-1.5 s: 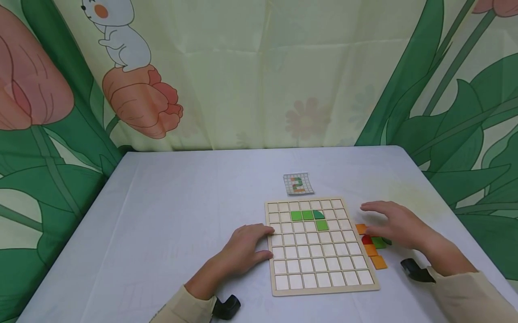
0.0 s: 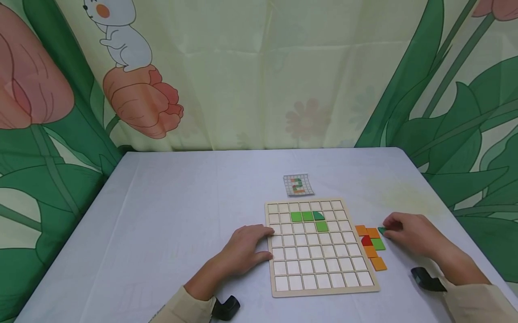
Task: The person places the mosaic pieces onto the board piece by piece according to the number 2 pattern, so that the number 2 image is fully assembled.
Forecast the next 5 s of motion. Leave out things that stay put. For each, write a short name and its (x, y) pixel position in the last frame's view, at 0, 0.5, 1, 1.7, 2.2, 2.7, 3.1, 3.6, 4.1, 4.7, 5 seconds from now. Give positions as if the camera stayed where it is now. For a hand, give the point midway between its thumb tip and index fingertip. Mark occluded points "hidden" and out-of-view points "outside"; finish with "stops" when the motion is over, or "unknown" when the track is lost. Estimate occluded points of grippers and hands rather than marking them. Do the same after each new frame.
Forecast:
dark green quarter-circle tile: (383, 231) (380, 226) (382, 224) (381, 220) (381, 219) (367, 219) (351, 221) (336, 227) (330, 233) (327, 235) (326, 236)
right hand: (390, 233) (386, 227) (384, 226) (382, 224) (381, 222) (365, 223) (351, 225) (336, 231) (330, 235) (328, 238) (327, 239)

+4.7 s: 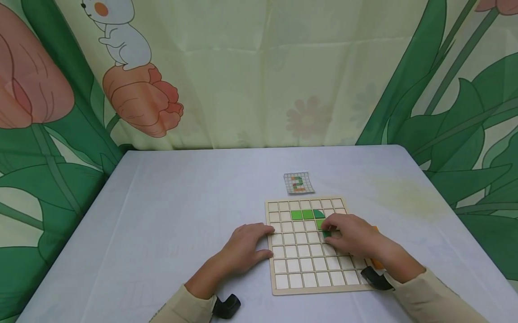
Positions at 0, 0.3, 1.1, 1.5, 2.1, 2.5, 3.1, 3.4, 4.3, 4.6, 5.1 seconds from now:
right hand: (329, 236) (327, 238) (327, 236) (326, 233) (326, 231) (342, 223) (359, 228) (367, 229) (376, 228) stops

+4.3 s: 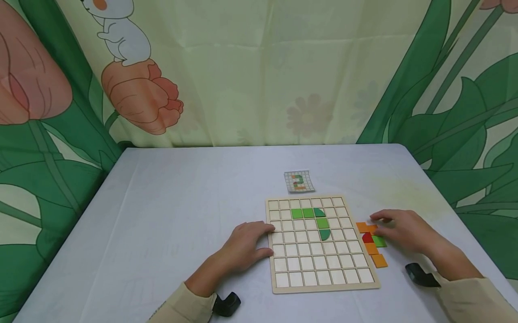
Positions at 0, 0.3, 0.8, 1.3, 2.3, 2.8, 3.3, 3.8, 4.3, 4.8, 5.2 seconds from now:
orange square tile: (372, 229) (373, 227) (373, 225) (374, 223) (355, 219) (334, 222) (321, 224) (315, 224) (312, 230) (313, 233) (314, 234)
right hand: (377, 227) (376, 227) (376, 227) (375, 226) (356, 220) (334, 223) (323, 226) (318, 228) (316, 233) stops

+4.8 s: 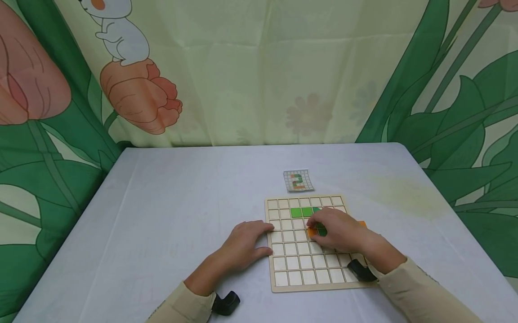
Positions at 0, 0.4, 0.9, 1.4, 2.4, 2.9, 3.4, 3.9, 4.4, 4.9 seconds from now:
right hand: (315, 235) (315, 235) (316, 236) (315, 234) (357, 222) (367, 226) (369, 229) (370, 234) (373, 234) (375, 239)

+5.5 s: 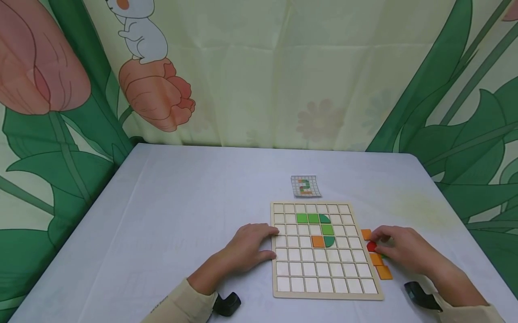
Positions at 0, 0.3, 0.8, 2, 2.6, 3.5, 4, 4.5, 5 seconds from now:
red quarter-circle tile: (372, 246) (372, 246) (371, 244) (354, 233) (329, 233) (313, 236) (307, 239) (306, 241) (305, 243)
right hand: (377, 246) (377, 246) (375, 246) (358, 236) (333, 237) (318, 238) (311, 240) (310, 242) (309, 245)

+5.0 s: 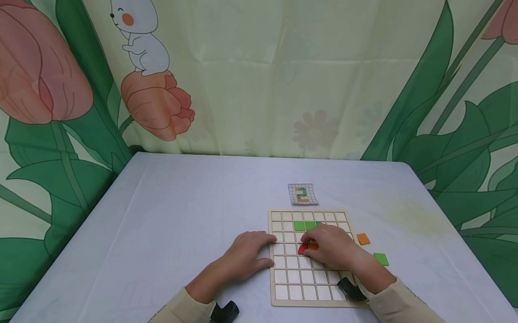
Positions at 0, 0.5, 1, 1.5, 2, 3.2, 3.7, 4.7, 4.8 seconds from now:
right hand: (307, 250) (307, 250) (306, 253) (309, 254) (325, 244) (365, 237) stops

